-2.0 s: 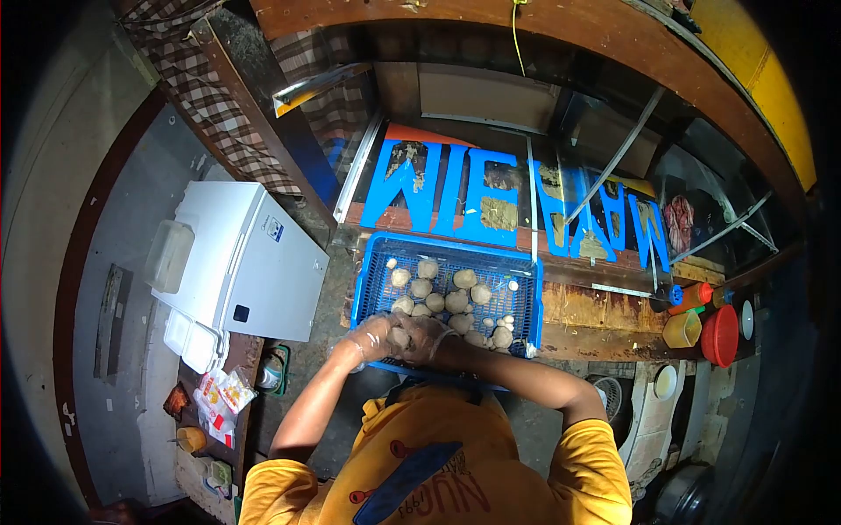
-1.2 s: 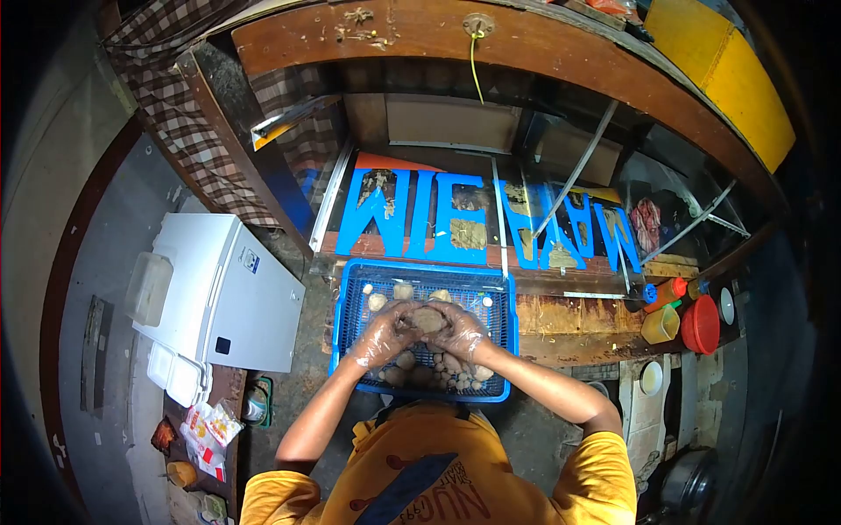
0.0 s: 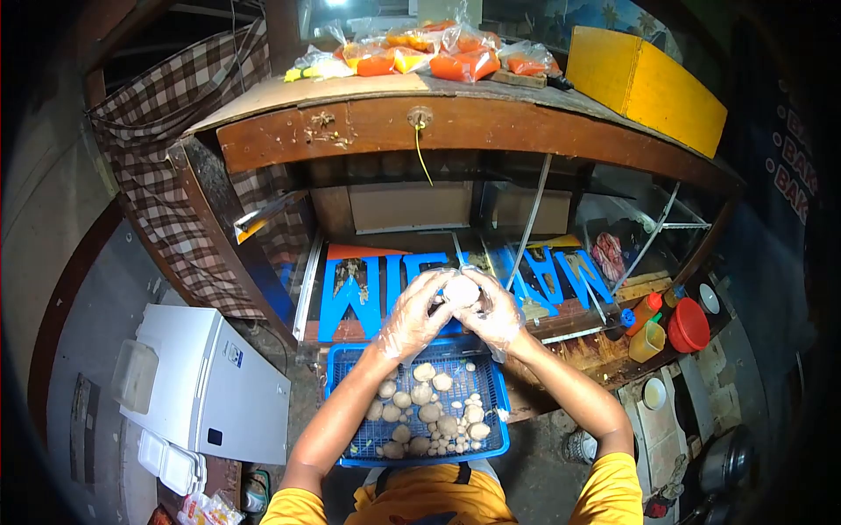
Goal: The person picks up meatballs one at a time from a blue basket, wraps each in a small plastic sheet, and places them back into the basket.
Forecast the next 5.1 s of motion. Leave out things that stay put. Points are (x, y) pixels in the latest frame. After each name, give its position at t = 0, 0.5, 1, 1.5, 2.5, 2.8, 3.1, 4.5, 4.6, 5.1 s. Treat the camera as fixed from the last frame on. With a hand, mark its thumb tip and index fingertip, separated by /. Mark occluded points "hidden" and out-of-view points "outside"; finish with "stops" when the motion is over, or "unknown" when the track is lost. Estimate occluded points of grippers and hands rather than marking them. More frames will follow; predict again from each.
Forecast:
large meatball: (460, 291) (464, 244) (464, 207) (463, 180) (456, 168) hidden hidden hidden hidden hidden
left hand: (455, 306)/(452, 273) (454, 263)/(451, 229) (456, 222)/(450, 197) (453, 194)/(452, 170) (456, 182)/(455, 162) (453, 186)/(455, 170) (447, 202)/(449, 192) (433, 327)/(435, 310) (435, 334)/(436, 318) (432, 367)/(431, 353)
right hand: (455, 312)/(464, 273) (456, 267)/(477, 229) (455, 225)/(477, 197) (459, 190)/(478, 169) (458, 182)/(469, 173) (459, 186)/(464, 173) (454, 201)/(451, 193) (436, 324)/(435, 312) (436, 334)/(435, 323) (436, 363)/(436, 358)

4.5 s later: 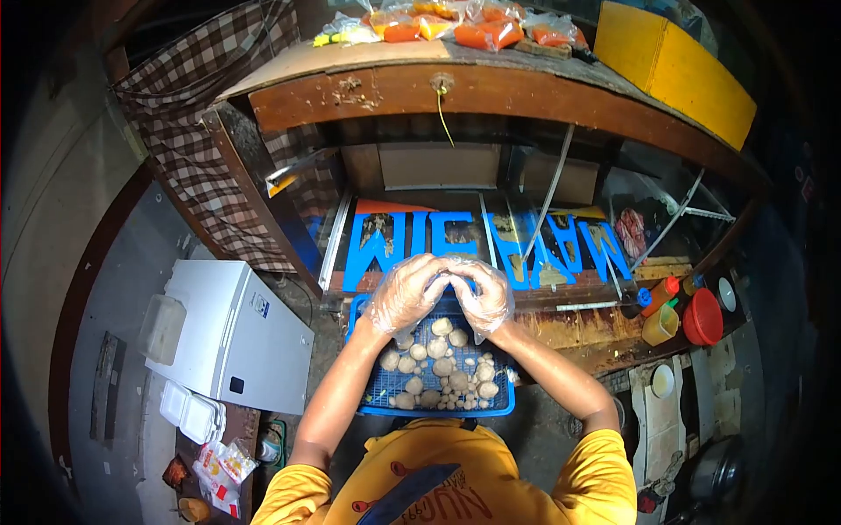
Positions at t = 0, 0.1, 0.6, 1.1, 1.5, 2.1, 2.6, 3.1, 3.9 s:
blue plastic basket: (431, 354) (431, 354) (431, 354) (431, 354) (429, 339) (430, 345) (442, 347) (484, 346) (537, 346)
left hand: (449, 280)/(452, 264) (451, 288)/(453, 272) (447, 321)/(447, 307) (413, 341)/(413, 322) (356, 344)/(348, 318) (356, 362)/(349, 342) (361, 366)/(353, 343) (399, 369)/(393, 345) (458, 366)/(450, 344)
right hand: (453, 279)/(452, 267) (453, 288)/(453, 278) (451, 317)/(451, 312) (470, 337)/(471, 328) (506, 339)/(514, 322) (505, 360)/(508, 348) (509, 363)/(515, 342) (545, 360)/(549, 341) (585, 359)/(592, 332)

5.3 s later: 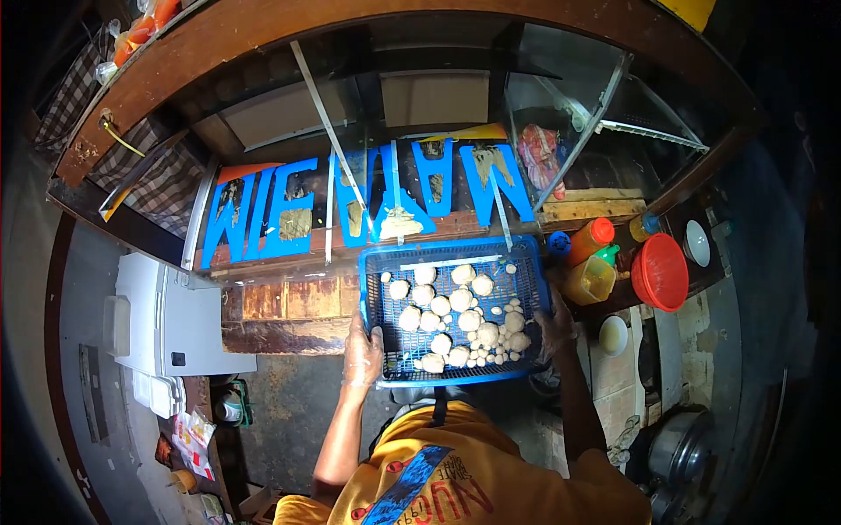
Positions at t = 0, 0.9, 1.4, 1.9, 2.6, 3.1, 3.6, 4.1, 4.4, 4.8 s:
large meatball: (410, 318) (410, 318) (410, 318) (413, 314) (416, 314) (418, 314) (420, 266) (422, 197) (419, 156) (409, 98)
left hand: (375, 329)/(362, 307) (378, 324)/(359, 300) (405, 324)/(399, 301) (418, 321)/(411, 304) (414, 319)/(412, 307) (427, 330)/(414, 307) (421, 283)/(407, 257) (423, 221)/(407, 185) (415, 178)/(403, 140) (400, 120)/(391, 82)
right hand: (534, 312)/(543, 282) (541, 300)/(551, 272) (504, 307)/(502, 290) (441, 314)/(434, 302) (420, 318)/(419, 317) (428, 320)/(422, 306) (432, 280)/(428, 261) (431, 219)/(433, 190) (426, 174)/(431, 141) (413, 118)/(418, 85)

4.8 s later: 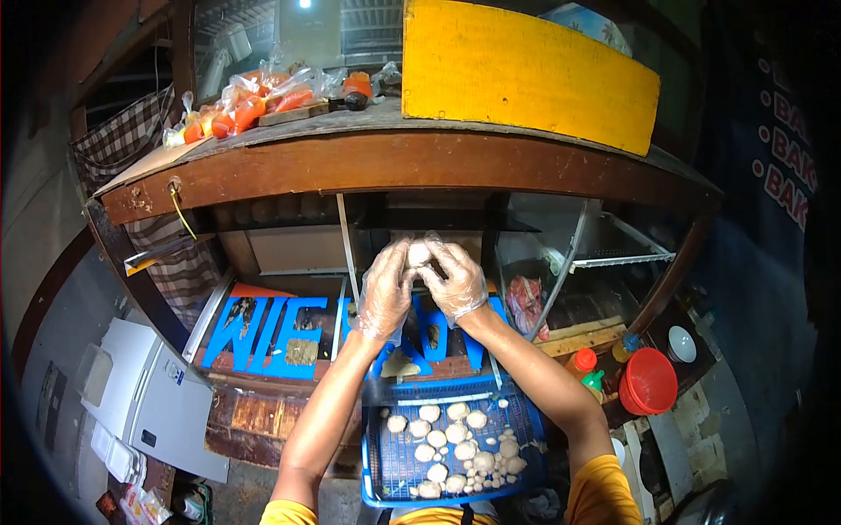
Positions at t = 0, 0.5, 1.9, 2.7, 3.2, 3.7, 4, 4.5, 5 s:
large meatball: (418, 253) (416, 220) hidden hidden hidden hidden hidden hidden hidden
left hand: (410, 271)/(407, 238) (402, 237)/(404, 210) (411, 271)/(415, 251) (426, 350)/(429, 323) (432, 409)/(435, 385) (429, 449)/(431, 427) stops
right hand: (421, 270)/(427, 242) (414, 234)/(422, 212) (421, 270)/(419, 251) (432, 349)/(432, 330) (438, 409)/(435, 388) (438, 448)/(429, 431) stops

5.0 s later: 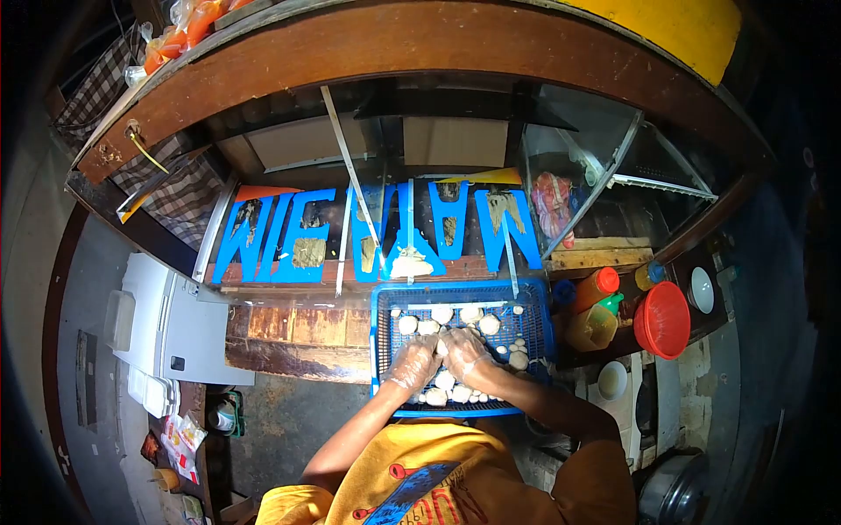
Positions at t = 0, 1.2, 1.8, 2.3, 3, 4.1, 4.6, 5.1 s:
pale round meatball: (442, 346) (442, 240) (438, 138) (434, 112) hidden hidden hidden hidden
left hand: (438, 357)/(438, 338) (433, 259)/(431, 227) (426, 155)/(430, 123) (426, 128)/(427, 102) (417, 132)/(417, 116) (423, 247)/(421, 225) (435, 319)/(439, 293) (435, 354)/(436, 335)
right hand: (447, 354)/(442, 336) (443, 253)/(447, 234) (438, 149)/(440, 131) (436, 124)/(442, 103) (431, 130)/(427, 116) (433, 245)/(431, 224) (444, 312)/(442, 292) (444, 352)/(441, 336)

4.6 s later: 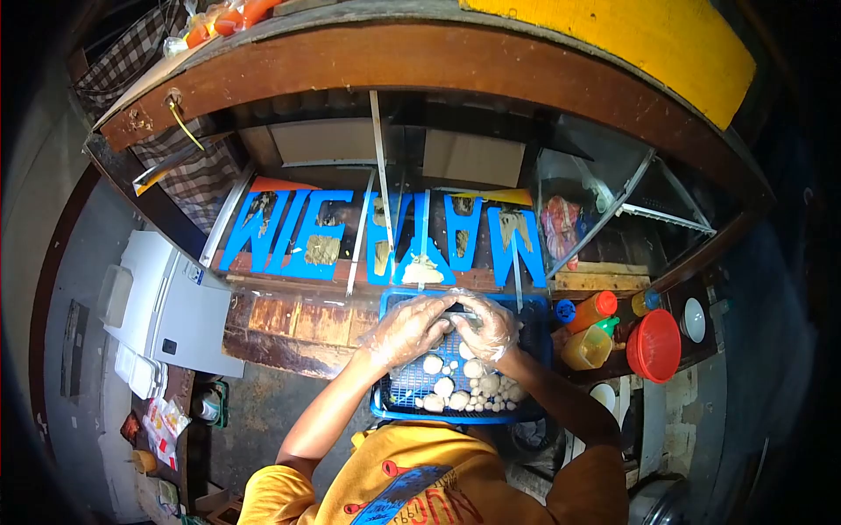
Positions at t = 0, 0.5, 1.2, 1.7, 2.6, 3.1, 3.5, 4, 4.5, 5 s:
pale round meatball: (432, 364) (434, 364) (436, 365) (440, 355) (461, 278) (461, 216) (463, 167) (457, 143) hidden hidden
left hand: (446, 324)/(452, 300) (439, 359)/(442, 342) (427, 362)/(428, 356) (437, 366)/(440, 341) (452, 291)/(454, 264) (454, 231)/(455, 201) (452, 182)/(456, 153) (444, 160)/(450, 130) (443, 134)/(445, 111) (443, 137)/(449, 121)
right hand: (455, 318)/(455, 299) (447, 359)/(445, 342) (440, 372)/(435, 351) (446, 364)/(442, 348) (464, 290)/(467, 269) (463, 229)/(469, 207) (463, 179)/(473, 160) (456, 155)/(466, 141) (457, 125)/(465, 119) (457, 135)/(457, 121)

